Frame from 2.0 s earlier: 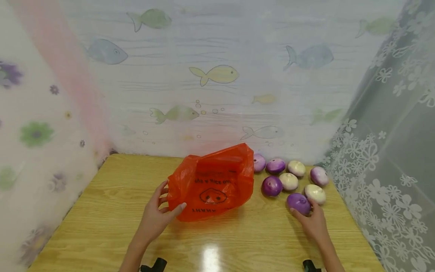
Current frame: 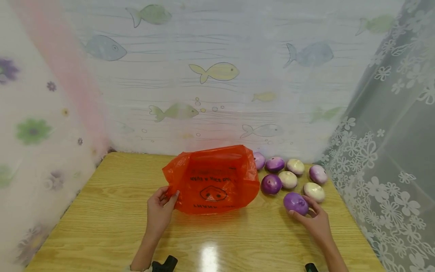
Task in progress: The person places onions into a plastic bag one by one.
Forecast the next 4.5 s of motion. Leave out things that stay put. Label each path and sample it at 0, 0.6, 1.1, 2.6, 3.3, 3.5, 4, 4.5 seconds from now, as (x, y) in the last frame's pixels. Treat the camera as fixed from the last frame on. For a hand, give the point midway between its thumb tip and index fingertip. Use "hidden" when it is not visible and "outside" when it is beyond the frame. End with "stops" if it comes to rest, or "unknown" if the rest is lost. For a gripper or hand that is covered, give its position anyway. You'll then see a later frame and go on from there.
light purple onion: (296, 204) (288, 211) (282, 213) (226, 191) (212, 168) (210, 165) (205, 161) (208, 159)
left hand: (176, 191) (177, 191) (178, 189) (183, 189) (185, 189) stops
right hand: (294, 202) (286, 209) (280, 211) (224, 188) (209, 165) (205, 162) (199, 159) (201, 159)

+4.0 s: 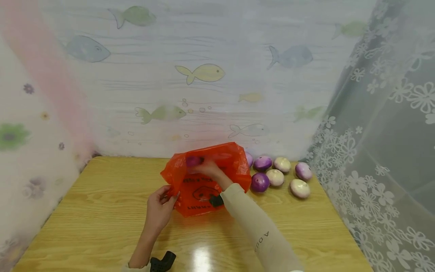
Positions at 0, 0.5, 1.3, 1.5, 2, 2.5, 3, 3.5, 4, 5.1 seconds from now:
right hand: (188, 161) (190, 160) (192, 159) (193, 159) (194, 164) (196, 163) (217, 152) (254, 155) (265, 170) (264, 182)

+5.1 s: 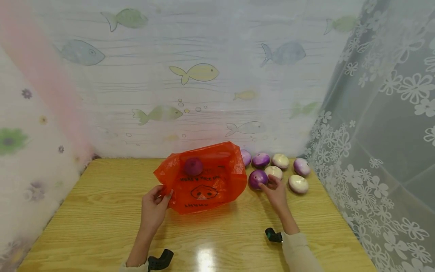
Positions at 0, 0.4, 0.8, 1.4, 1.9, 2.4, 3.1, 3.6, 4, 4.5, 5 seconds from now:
dark purple onion: (258, 179) (258, 179) (258, 179) (258, 179) (258, 179) (260, 179) (259, 183) (242, 193) (223, 197) (211, 186) (203, 179)
right hand: (262, 179) (258, 178) (257, 177) (257, 177) (258, 178) (260, 177) (260, 181) (242, 190) (221, 193) (210, 183) (201, 176)

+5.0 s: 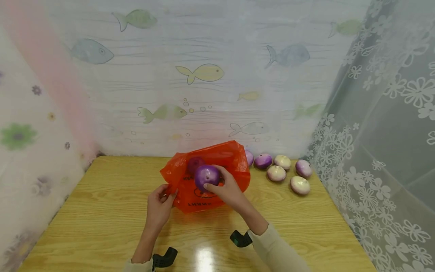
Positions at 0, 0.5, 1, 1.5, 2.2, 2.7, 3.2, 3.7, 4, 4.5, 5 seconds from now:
dark purple onion: (207, 178) (204, 170) (208, 160) (215, 157) (218, 159) (217, 161) stops
right hand: (205, 175) (202, 167) (204, 159) (213, 156) (215, 157) (215, 158) (214, 158) (206, 157) (205, 156) (220, 149) (258, 153)

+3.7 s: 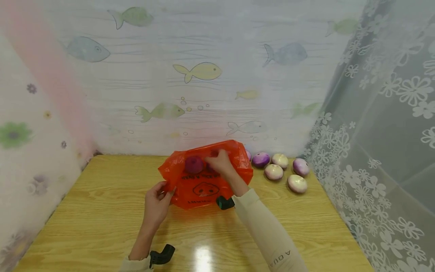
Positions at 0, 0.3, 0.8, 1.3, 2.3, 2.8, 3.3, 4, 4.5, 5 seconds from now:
white onion: (297, 184) (297, 184) (297, 184) (297, 184) (297, 184) (298, 183) (296, 182) (287, 179) (280, 179) (272, 182)
right hand: (204, 156) (203, 155) (217, 147) (255, 151) (298, 182) (300, 182) (294, 181) (287, 178) (280, 178) (274, 182)

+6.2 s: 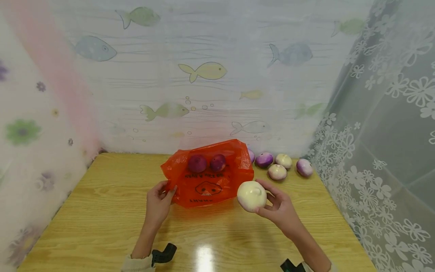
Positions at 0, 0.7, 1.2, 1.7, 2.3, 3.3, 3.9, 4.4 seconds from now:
white onion: (251, 196) (222, 188) (206, 178) (196, 167) (192, 161) (192, 159) (188, 163) (186, 174)
right hand: (253, 193) (222, 185) (207, 174) (192, 164) (186, 159) (191, 156) (189, 156) (189, 159)

